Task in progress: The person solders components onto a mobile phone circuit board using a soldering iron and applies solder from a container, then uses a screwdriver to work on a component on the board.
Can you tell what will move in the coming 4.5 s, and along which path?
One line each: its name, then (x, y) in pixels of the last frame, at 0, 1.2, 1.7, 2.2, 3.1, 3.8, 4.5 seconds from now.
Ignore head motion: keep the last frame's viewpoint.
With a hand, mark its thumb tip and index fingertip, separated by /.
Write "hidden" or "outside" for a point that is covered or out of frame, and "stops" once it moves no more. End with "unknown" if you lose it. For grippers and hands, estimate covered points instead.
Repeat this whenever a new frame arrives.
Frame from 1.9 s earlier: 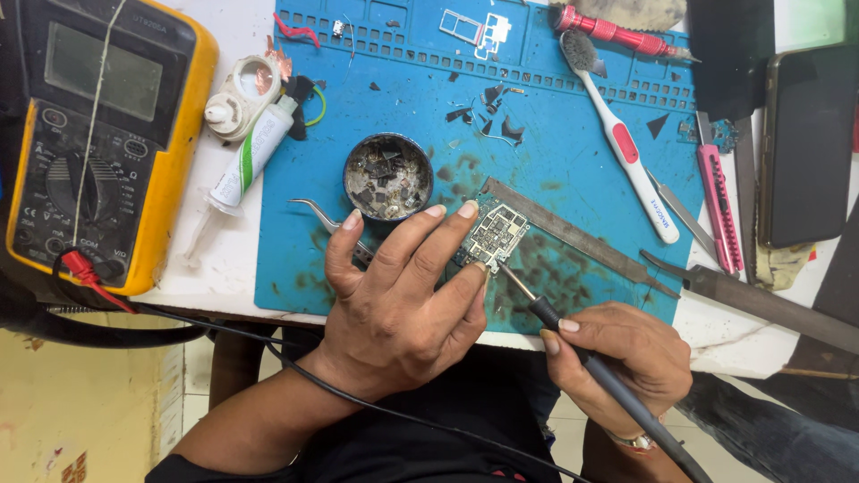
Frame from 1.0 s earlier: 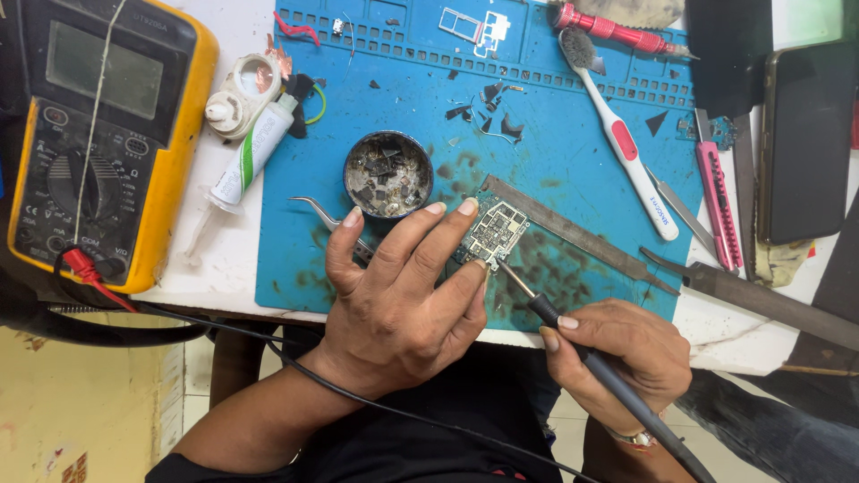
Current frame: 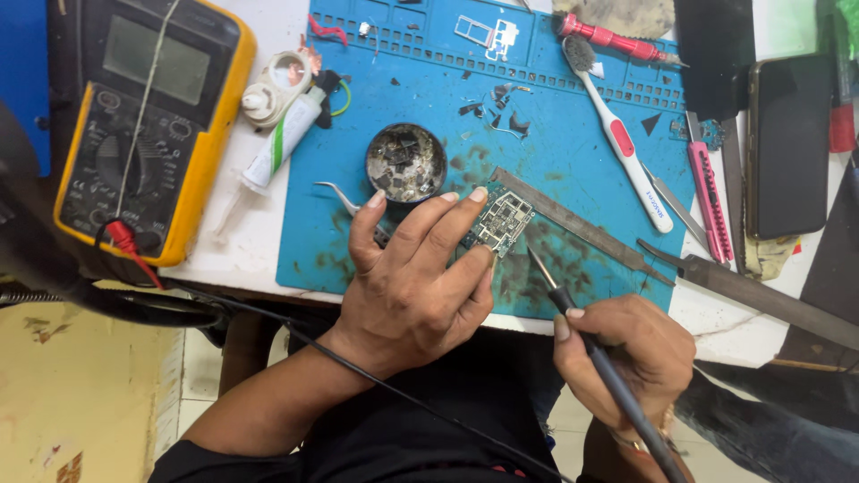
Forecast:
red precision screwdriver: (619, 42) (619, 42) (619, 42) (619, 42) (619, 42) (604, 46) (607, 180)
round blue solder tin: (405, 162) (405, 162) (405, 162) (405, 162) (405, 162) (405, 162) (420, 191)
left hand: (488, 270)/(479, 258) (469, 266)/(451, 251) (469, 265)/(451, 258) (478, 283)/(465, 265) (502, 298)/(490, 271) (451, 245)/(350, 142) (431, 225)/(395, 159)

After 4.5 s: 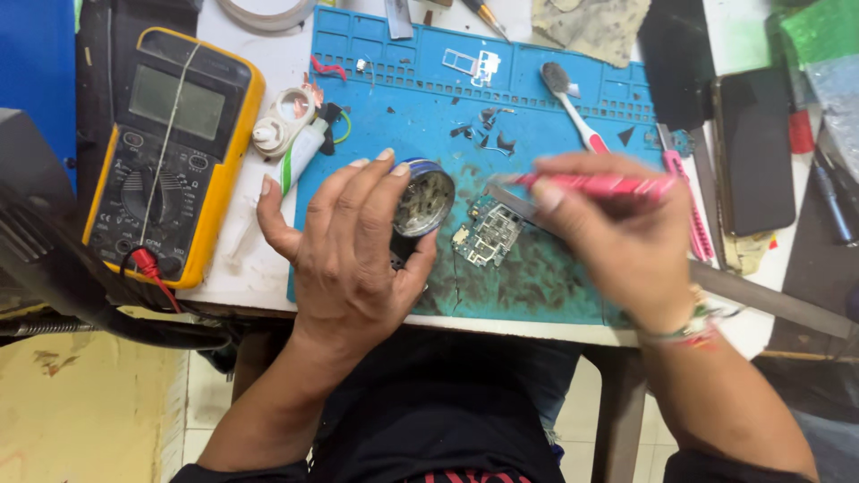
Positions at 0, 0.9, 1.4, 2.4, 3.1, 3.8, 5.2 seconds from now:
red precision screwdriver: (591, 184) (494, 268) (502, 275) (561, 317) (539, 315) (535, 314) (562, 288)
left hand: (432, 228)/(398, 169) (430, 226)/(438, 177) (439, 232)/(430, 170) (491, 270)/(477, 242) (491, 271)/(473, 244) (488, 271)/(476, 242) (478, 278)/(486, 254)
right hand: (547, 188)/(546, 169) (468, 246)/(467, 228) (482, 245)/(481, 231) (541, 298)/(550, 286) (524, 313)/(517, 302) (521, 319)/(504, 306) (552, 282)/(559, 267)

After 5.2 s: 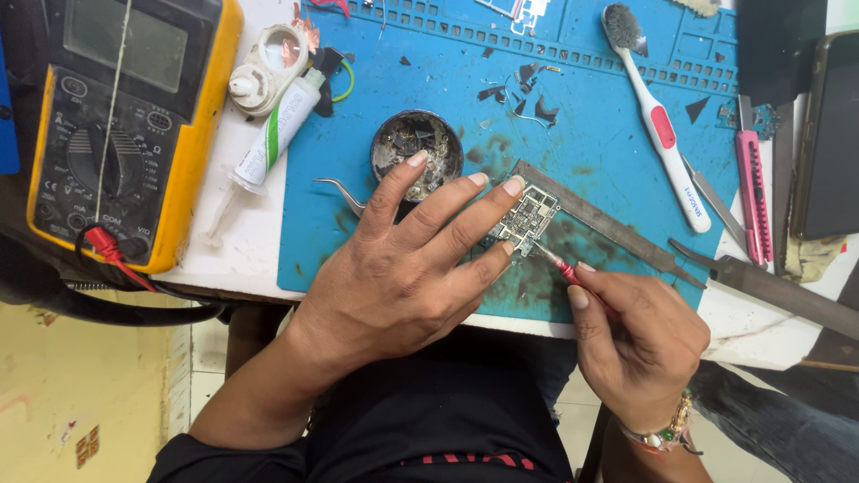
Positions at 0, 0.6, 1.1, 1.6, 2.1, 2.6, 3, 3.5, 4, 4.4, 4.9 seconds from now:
red precision screwdriver: (588, 290) (568, 290) (569, 283) (637, 230) (698, 152) stops
green soldering iron: hidden hidden hidden hidden hidden hidden (740, 296) (618, 350) stops
phone circuit board: (525, 217) (524, 218) (523, 218) (523, 222) (536, 231) (521, 234) (517, 229) (522, 223) stops
left hand: (490, 278)/(501, 250) (491, 282)/(500, 249) (490, 282)/(499, 249) (488, 280)/(501, 250) (500, 281)/(500, 249) (493, 282)/(484, 255) (478, 287)/(483, 269) (475, 283)/(491, 261) stops
right hand: (577, 283)/(588, 268) (559, 294)/(568, 281) (560, 294)/(566, 283) (633, 241)/(644, 230) outside (801, 171)/(841, 150) (718, 302)/(719, 274) (581, 314)/(602, 308) stops

